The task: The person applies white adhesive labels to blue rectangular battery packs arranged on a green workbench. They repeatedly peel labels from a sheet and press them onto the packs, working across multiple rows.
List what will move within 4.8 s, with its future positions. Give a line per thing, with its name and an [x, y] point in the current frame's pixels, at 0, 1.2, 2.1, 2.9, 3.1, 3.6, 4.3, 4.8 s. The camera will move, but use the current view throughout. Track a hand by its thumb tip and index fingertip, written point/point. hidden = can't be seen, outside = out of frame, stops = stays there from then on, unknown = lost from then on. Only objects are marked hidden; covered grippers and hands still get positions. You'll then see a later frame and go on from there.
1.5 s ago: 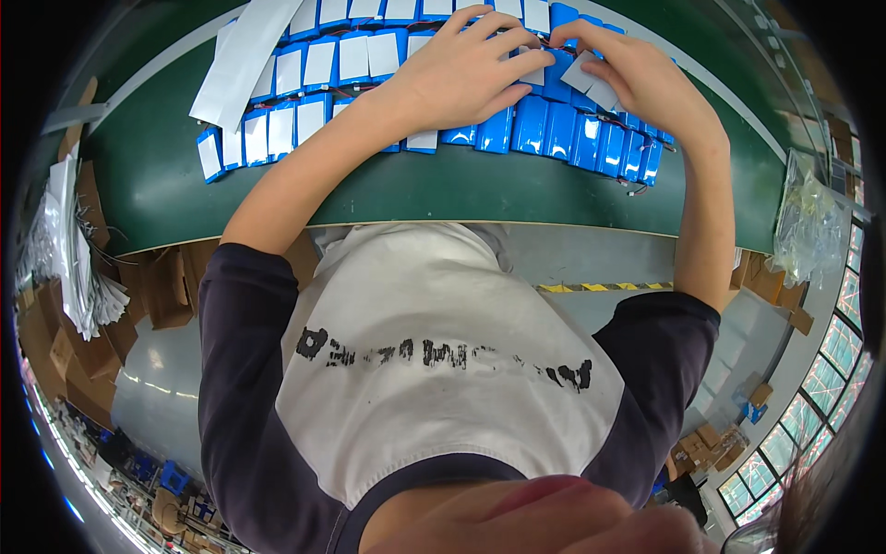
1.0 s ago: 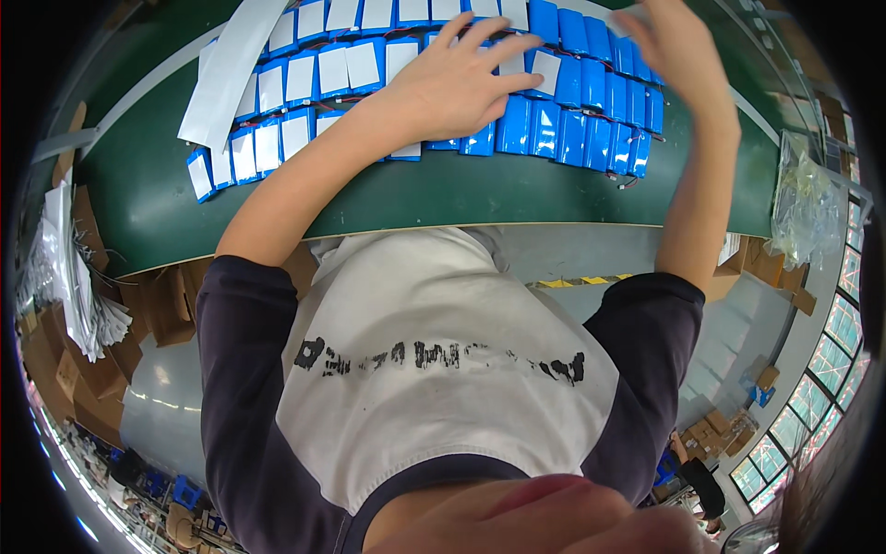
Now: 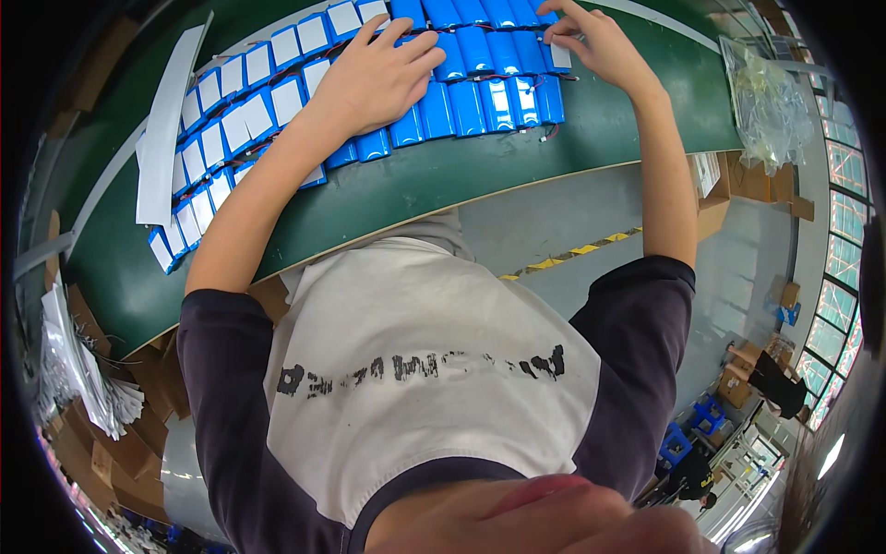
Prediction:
short strip of white labels: hidden outside [547, 1] [558, 1] [589, 3] [552, 0] [592, 14] [550, 90]
left hand: [425, 77]/[435, 56] [441, 62]/[453, 38] [517, 16]/outside [552, 30]/outside [554, 29]/outside [550, 26]/outside [557, 27]/[565, 13] [579, 45]/[573, 43]
right hand: [559, 36]/[547, 15] [582, 10]/outside [581, 10]/outside [594, 24]/[610, 14] [619, 30]/[634, 22] [613, 26]/[621, 15] [618, 30]/[616, 23] [582, 132]/[586, 122]

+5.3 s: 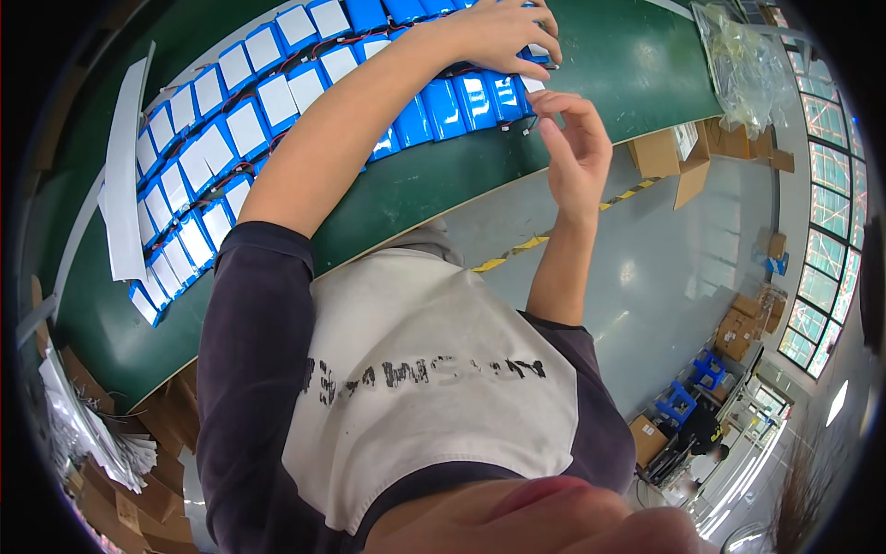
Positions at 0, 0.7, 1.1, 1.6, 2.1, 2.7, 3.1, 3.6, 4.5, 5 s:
white label backing sheet: [125, 166] [125, 166] [125, 166] [119, 143] hidden [145, 10] [141, 34] [212, 22] hidden [210, 82]
blue battery pack: [527, 94] [532, 101] [544, 92] [551, 87] [559, 83] stops
short strip of white labels: [533, 86] [535, 100] [547, 80] [555, 80] [564, 79] stops
left hand: [538, 77]/[547, 61] [538, 87]/[547, 69] [553, 66]/[566, 56] [120, 181]/[115, 170] unknown
right hand: [539, 123]/[542, 103] [526, 124]/[538, 93] [544, 116]/[550, 81] [457, 18]/[441, 16] unknown

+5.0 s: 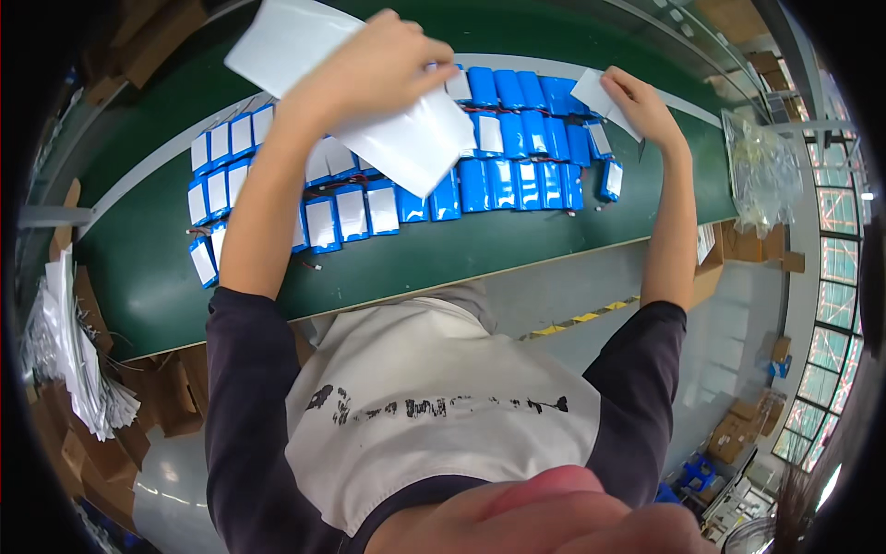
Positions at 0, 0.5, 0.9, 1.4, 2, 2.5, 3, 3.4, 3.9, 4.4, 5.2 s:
white label backing sheet: [353, 94] [475, 97] [483, 90] [485, 116] [495, 126] [505, 164] [509, 169] [482, 150] [486, 146] [446, 133] [458, 143]
strip of white labels: [604, 100] [589, 98] [620, 101] [586, 150] [603, 184] [587, 193] [576, 195] [577, 199] [591, 188] [576, 138] [563, 137]
left hand: [445, 79]/[441, 62] [551, 102]/[556, 93] [559, 101]/[566, 94] [548, 146]/[570, 142] [554, 148]/[567, 144] [561, 180]/[577, 176] [566, 155]/[568, 150] [531, 194]/[556, 198] [533, 189]/[561, 195] [524, 125]/[532, 118] [527, 158]/[551, 148]
right hand: [605, 81]/[604, 83] [582, 80]/[581, 82] [612, 72]/[610, 68] [582, 134]/[579, 131] [611, 169]/[609, 144] [596, 183]/[591, 168] [578, 180]/[578, 171] [578, 190]/[580, 184] [601, 183]/[590, 172] [582, 123]/[561, 102] [587, 108]/[583, 92]

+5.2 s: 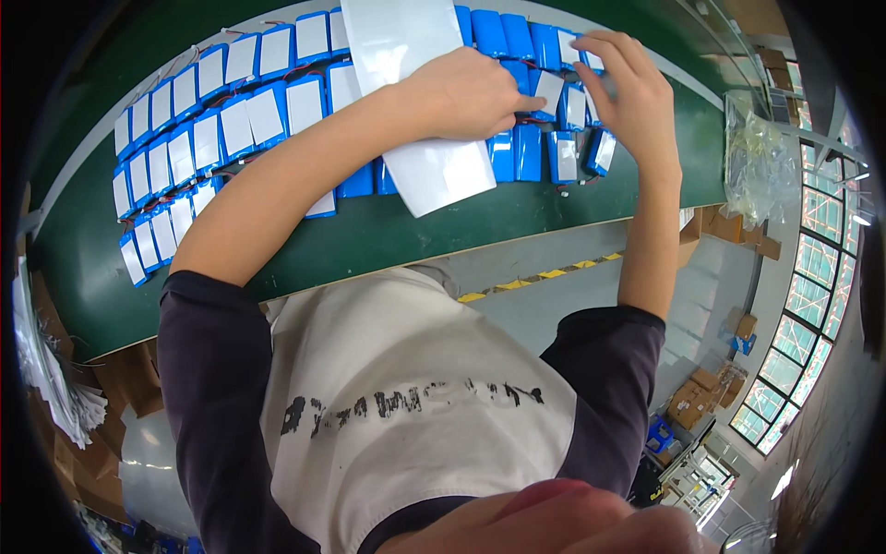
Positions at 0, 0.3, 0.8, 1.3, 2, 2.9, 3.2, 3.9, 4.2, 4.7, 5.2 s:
white label backing sheet: [419, 90] [420, 94] [420, 99] [421, 103] [417, 98] [412, 87] [404, 77] [417, 89] [418, 92] [427, 98] [413, 75]
strip of white labels: [548, 93] [548, 88] [549, 108] [564, 110] [549, 97] [553, 56] [570, 29] [555, 54] [553, 53] [553, 51] [569, 46]
left hand: [501, 113]/[532, 103] [504, 111]/[541, 110] [514, 117]/[544, 121] [511, 120]/[543, 126] [510, 117]/[533, 118] [520, 87]/[526, 71] [536, 52]/[517, 37] [520, 87]/[537, 79] [517, 91]/[541, 86] [520, 94]/[543, 86] [521, 82]/[553, 65]
right hand: [583, 65]/[582, 46] [552, 89]/[559, 72] [571, 106]/[575, 102] [577, 99]/[581, 89] [550, 85]/[561, 59] [559, 42]/[517, 0] [587, 24]/outside [575, 63]/[536, 33] [558, 52]/[527, 20] [551, 43]/[530, 21] [585, 15]/[579, 6]

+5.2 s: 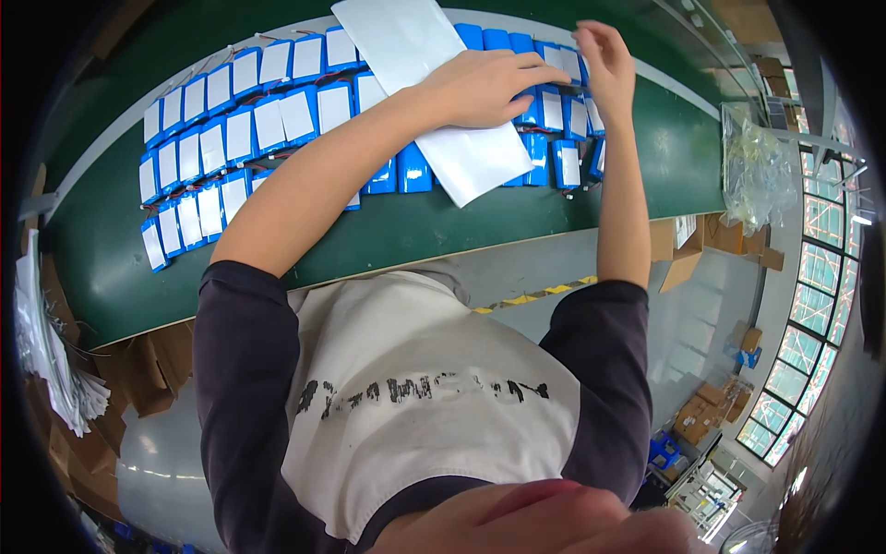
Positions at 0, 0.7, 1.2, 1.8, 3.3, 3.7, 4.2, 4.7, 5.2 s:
white label backing sheet: [429, 90] [411, 77] [411, 84] [410, 78] outside outside [432, 45] [432, 222] [436, 215]
strip of white labels: [570, 64] [559, 61] [537, 52] [526, 53] hidden hidden hidden hidden hidden
strip of white labels: hidden hidden hidden hidden outside outside [578, 138] [553, 169] [561, 108]
left hand: [528, 97]/[557, 81] [505, 53]/[514, 45] [503, 73]/[528, 66] [503, 73]/[513, 67] unknown
right hand: [585, 34]/[579, 26] [572, 46]/[569, 46] [540, 36]/[537, 31] [527, 29]/[533, 0] outside outside [590, 119]/[591, 118] [553, 146]/[552, 144] [573, 95]/[575, 69]

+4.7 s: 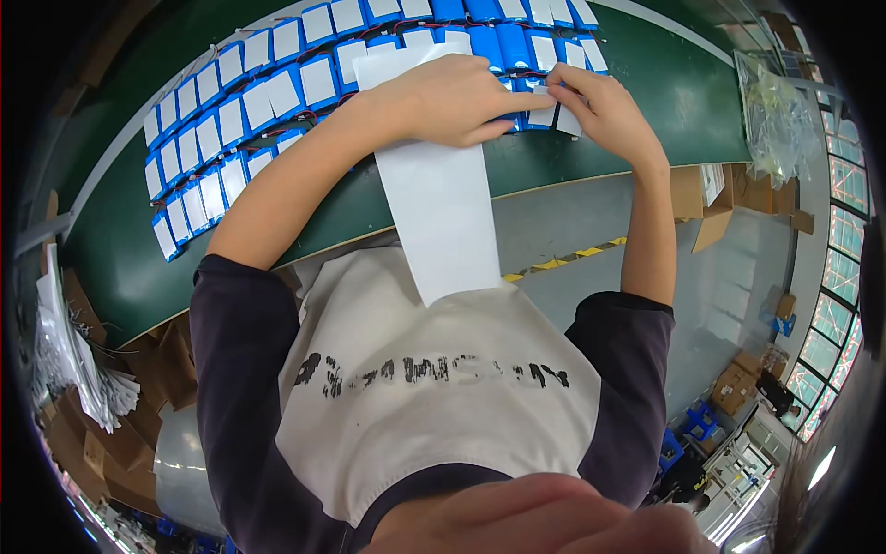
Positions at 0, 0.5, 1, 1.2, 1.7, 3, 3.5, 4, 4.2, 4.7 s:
white label backing sheet: [436, 180] [440, 173] [447, 144] [451, 147] [405, 148] [426, 148] [433, 144] [438, 142] [441, 139] [368, 50]
strip of white labels: [556, 114] [552, 47] [529, 48] [546, 12] [507, 50] [479, 9] [484, 7] [483, 8] outside [371, 157]
left hand: [496, 122]/[526, 113] [501, 108]/[520, 98] [483, 65]/[509, 53] [491, 64]/[514, 51] [451, 62]/[454, 61] [466, 61]/[481, 48] [470, 58]/[484, 43] [470, 55]/[488, 38] [474, 54]/[495, 37] [468, 49]/[480, 42]
right hand: [553, 90]/[552, 88] [561, 33]/[558, 6] [529, 29]/[518, 6] [558, 8]/outside [504, 33]/[481, 2] [492, 3]/outside [498, 2]/outside [480, 2]/outside outside [366, 173]/[323, 180]

